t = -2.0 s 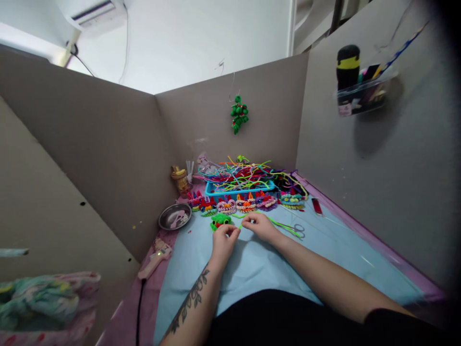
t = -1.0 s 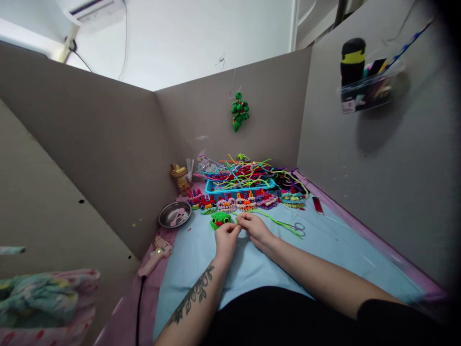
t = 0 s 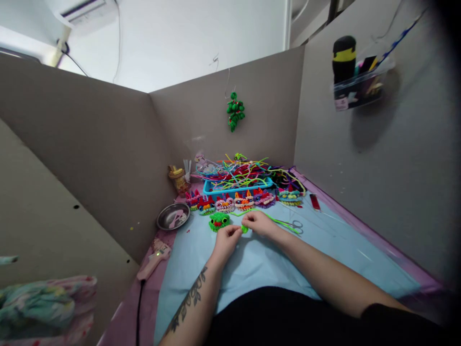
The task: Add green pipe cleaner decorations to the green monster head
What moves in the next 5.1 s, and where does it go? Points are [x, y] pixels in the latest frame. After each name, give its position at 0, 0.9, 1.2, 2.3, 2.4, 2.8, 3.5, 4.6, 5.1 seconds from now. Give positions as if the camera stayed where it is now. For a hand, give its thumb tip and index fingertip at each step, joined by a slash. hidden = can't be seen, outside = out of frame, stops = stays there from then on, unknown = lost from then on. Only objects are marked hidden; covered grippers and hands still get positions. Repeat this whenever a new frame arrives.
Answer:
small lime green pipe cleaner piece: [244, 229] [242, 230] [241, 227] [241, 229] [242, 230] [242, 232] [238, 228] [235, 221] [237, 225]
left hand: [243, 230]/[245, 231] [240, 229]/[242, 235] [240, 227]/[240, 233] [238, 230]/[240, 235] [239, 231]/[240, 236] [239, 232]/[239, 237] [237, 228]/[237, 234] [234, 224]/[236, 228] [236, 228]/[238, 231]
right hand: [244, 223]/[246, 228] [239, 224]/[242, 229] [241, 222]/[238, 223] [241, 225]/[243, 227] [241, 226]/[244, 228] [244, 226]/[243, 229] [239, 223]/[240, 226] stops

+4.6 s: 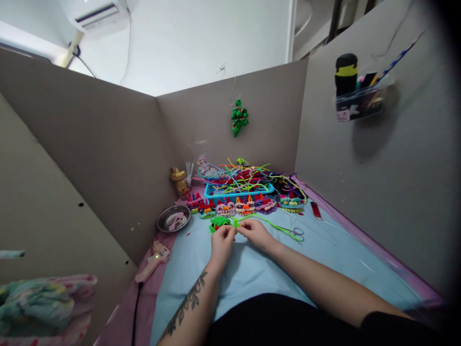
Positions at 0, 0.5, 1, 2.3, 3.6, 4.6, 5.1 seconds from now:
small lime green pipe cleaner piece: [236, 225] [238, 230] [240, 235] [237, 229] [241, 233] [242, 229] [244, 224]
pink hot glue gun: [153, 261] [153, 261] [153, 261] [153, 261] [153, 261] [156, 245] [219, 232]
left hand: [235, 229]/[236, 233] [236, 232]/[239, 235] [240, 241]/[241, 242] [237, 232]/[236, 241] [240, 238]/[240, 233] [150, 256]/[150, 249] [228, 243]/[228, 242]
right hand: [237, 229]/[243, 233] [241, 229]/[241, 231] [243, 237]/[243, 238] [241, 235]/[242, 235] [240, 229]/[244, 233] [241, 228]/[244, 230] [243, 223]/[247, 226]

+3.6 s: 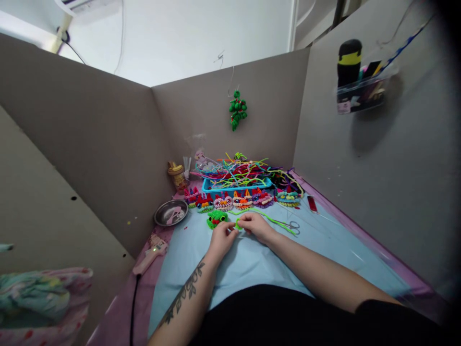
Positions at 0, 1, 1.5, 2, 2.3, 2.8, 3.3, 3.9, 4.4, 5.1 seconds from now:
small lime green pipe cleaner piece: [238, 227] [239, 222] [241, 218] stops
pink hot glue gun: [151, 254] [153, 239] [216, 226] [225, 234] [228, 237] stops
left hand: [237, 231]/[237, 227] [147, 249]/[147, 243] [225, 236]/[225, 235] [232, 245]/[230, 228] [234, 248]/[234, 230] [234, 247]/[235, 226] [234, 247]/[233, 228] stops

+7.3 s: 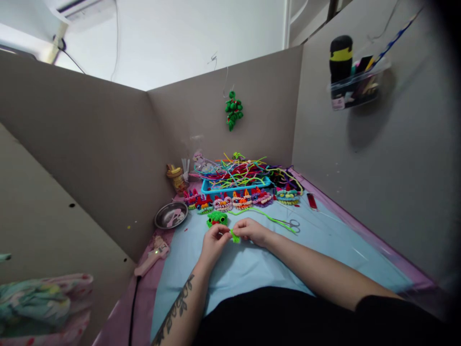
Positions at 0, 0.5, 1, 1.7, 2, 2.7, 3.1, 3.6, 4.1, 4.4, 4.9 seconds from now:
small lime green pipe cleaner piece: [235, 236] [235, 236] [234, 235] [230, 224] [227, 226] [227, 232] stops
right hand: [233, 233]/[236, 236] [232, 232]/[235, 236] [232, 230]/[236, 234] [232, 227]/[236, 222] [230, 233]/[232, 226] [230, 233]/[229, 228] [230, 232]/[230, 228] [230, 233]/[230, 230] stops

